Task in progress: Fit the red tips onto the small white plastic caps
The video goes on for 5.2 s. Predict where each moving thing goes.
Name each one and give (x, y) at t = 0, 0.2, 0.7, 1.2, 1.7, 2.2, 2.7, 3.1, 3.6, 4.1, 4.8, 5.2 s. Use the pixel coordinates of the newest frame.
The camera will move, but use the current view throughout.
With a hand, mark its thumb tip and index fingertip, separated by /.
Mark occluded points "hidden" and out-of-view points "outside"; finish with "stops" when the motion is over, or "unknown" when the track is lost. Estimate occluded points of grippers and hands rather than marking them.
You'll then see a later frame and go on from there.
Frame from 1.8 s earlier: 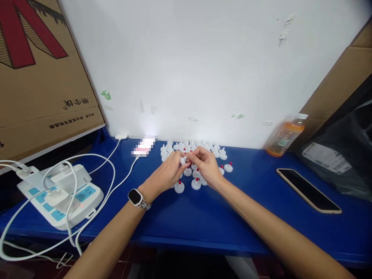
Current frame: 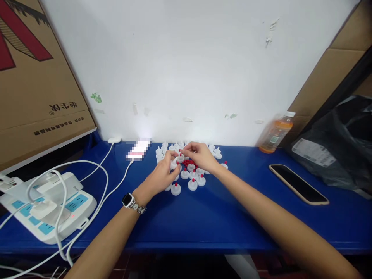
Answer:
small white plastic cap: (174, 164) (177, 167) (177, 164) (185, 163) hidden hidden hidden hidden hidden hidden hidden hidden
small white plastic cap: hidden hidden hidden hidden hidden (172, 148) (174, 149) (177, 151) (166, 156) (167, 157) (183, 159) (188, 160)
left hand: (180, 165)/(178, 157) (182, 169)/(182, 157) (185, 166)/(183, 153) (176, 166)/(175, 168) (174, 165)/(173, 164) (172, 169)/(170, 168) (174, 170)/(173, 166) (175, 169)/(172, 161) (170, 160)/(169, 152) (171, 160)/(170, 155) (185, 163)/(181, 164) (191, 165)/(187, 165)
right hand: (181, 152)/(183, 155) (181, 157)/(184, 161) (179, 160)/(184, 162) (187, 159)/(187, 161) (180, 167)/(179, 169) (171, 145)/(171, 145) (175, 144)/(174, 145) (180, 145)/(180, 147) (179, 162)/(181, 166) (179, 163)/(178, 162) (192, 148)/(195, 154) (192, 151)/(197, 158)

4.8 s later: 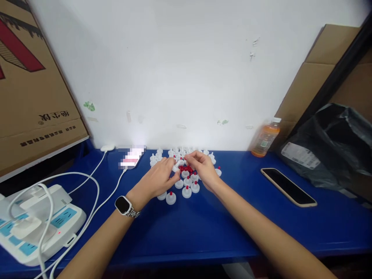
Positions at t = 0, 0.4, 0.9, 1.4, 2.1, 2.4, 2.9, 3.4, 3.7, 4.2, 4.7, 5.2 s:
small white plastic cap: hidden hidden hidden hidden (168, 163) (166, 163) (167, 164) (169, 166) (169, 166) (178, 170) (182, 169) (208, 163)
left hand: (178, 171)/(175, 172) (185, 173)/(180, 173) (172, 163)/(169, 158) (162, 161)/(163, 165) (173, 165)/(174, 161) (171, 164)/(171, 164) (172, 166)/(173, 166) (174, 167)/(174, 167) (174, 167)/(174, 166) (184, 175)/(186, 161) (188, 173)/(186, 154) (193, 160)/(194, 158)
right hand: (185, 156)/(188, 162) (184, 159)/(190, 165) (185, 159)/(184, 161) (175, 158)/(172, 159) (174, 155)/(172, 157) (190, 171)/(189, 174) (183, 171)/(183, 171) (181, 172)/(181, 172) (180, 167)/(181, 168) (182, 164)/(183, 167) (184, 161)/(188, 165) (209, 161)/(208, 161)

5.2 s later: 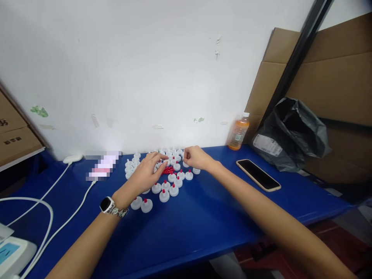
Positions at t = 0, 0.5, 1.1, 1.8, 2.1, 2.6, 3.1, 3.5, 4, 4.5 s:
small white plastic cap: hidden hidden hidden hidden (157, 158) (145, 163) (147, 170) (154, 172) (154, 173) (157, 167)
left hand: (168, 163)/(170, 160) (164, 168)/(166, 166) (160, 167)/(162, 167) (153, 155)/(152, 155) (159, 156)/(157, 157) (144, 156)/(146, 158) (151, 173)/(152, 168) (155, 180)/(158, 167) (160, 175)/(160, 160) (136, 167)/(138, 166)
right hand: (187, 161)/(186, 162) (176, 164)/(178, 165) (176, 173)/(176, 174) (167, 169)/(168, 169) (169, 159)/(170, 164) (161, 172)/(164, 172) (159, 167)/(160, 167) (156, 169)/(157, 169) (153, 169)/(161, 172) (154, 161)/(155, 162)

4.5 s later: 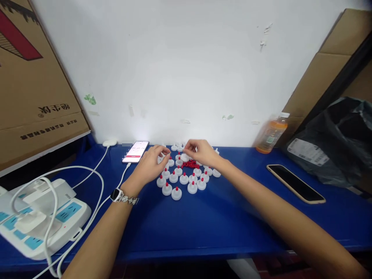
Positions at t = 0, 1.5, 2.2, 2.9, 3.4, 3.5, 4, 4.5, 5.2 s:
small white plastic cap: (185, 157) (178, 163) hidden hidden hidden hidden hidden hidden hidden
small white plastic cap: hidden (164, 154) (175, 160) (187, 163) (190, 159) (189, 160) (188, 158) (185, 158) hidden
left hand: (168, 155)/(170, 154) (163, 155)/(161, 149) (179, 164)/(178, 160) (191, 167)/(193, 161) (192, 167)/(194, 153) (192, 167)/(194, 153) (190, 163)/(188, 143) (175, 160)/(176, 161) (177, 160)/(176, 153)
right hand: (184, 151)/(185, 153) (166, 151)/(167, 151) (188, 165)/(189, 167) (192, 155)/(196, 159) (198, 154)/(202, 158) (197, 155)/(202, 159) (191, 150)/(198, 154) (184, 150)/(184, 151) (179, 142)/(181, 143)

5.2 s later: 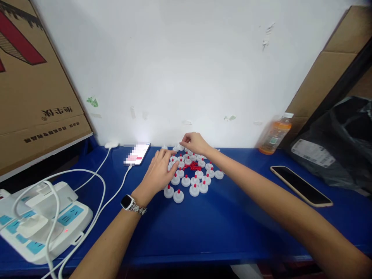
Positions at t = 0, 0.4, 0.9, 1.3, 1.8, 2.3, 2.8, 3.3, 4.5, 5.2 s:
small white plastic cap: (180, 146) (177, 160) (179, 161) (186, 165) (189, 166) (186, 159) hidden hidden hidden hidden
small white plastic cap: (175, 149) (175, 149) (175, 149) (175, 149) (175, 149) (175, 149) (175, 149) (176, 144) (172, 156) (192, 163)
left hand: (179, 162)/(178, 155) (182, 163)/(181, 157) (183, 165)/(182, 160) (190, 169)/(191, 165) (194, 171)/(194, 167) (189, 169)/(184, 147) (176, 162)/(176, 162) (172, 160)/(172, 156) (177, 159)/(177, 155) (194, 169)/(195, 158)
right hand: (181, 144)/(183, 145) (189, 164)/(188, 167) (187, 163)/(187, 165) (189, 156)/(192, 158) (192, 161)/(199, 162) (189, 154)/(196, 155) (183, 150)/(183, 151) (177, 141)/(176, 142) (183, 167)/(183, 168) (196, 152)/(199, 157)

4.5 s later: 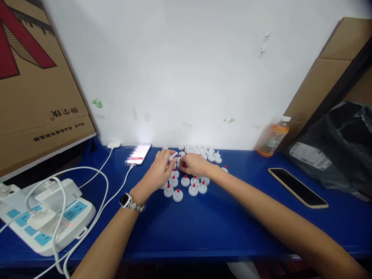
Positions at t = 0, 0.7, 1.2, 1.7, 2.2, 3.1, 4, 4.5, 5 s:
small white plastic cap: (172, 157) (192, 163) (191, 164) (190, 166) (196, 161) hidden hidden hidden hidden
small white plastic cap: hidden hidden hidden hidden hidden (208, 154) (186, 160) (190, 163) (190, 163)
left hand: (177, 160)/(177, 156) (193, 169)/(194, 159) (193, 171)/(195, 156) (192, 172)/(191, 153) (197, 163)/(195, 150) (200, 161)/(199, 160) (190, 163)/(188, 157) (194, 166)/(193, 161) (194, 168)/(193, 161)
right hand: (183, 168)/(183, 169) (196, 154)/(198, 158) (197, 155)/(197, 158) (193, 161)/(197, 164) (200, 157)/(203, 161) (206, 153)/(206, 152) (205, 173)/(205, 176) (200, 170)/(201, 171) (197, 169)/(198, 170)

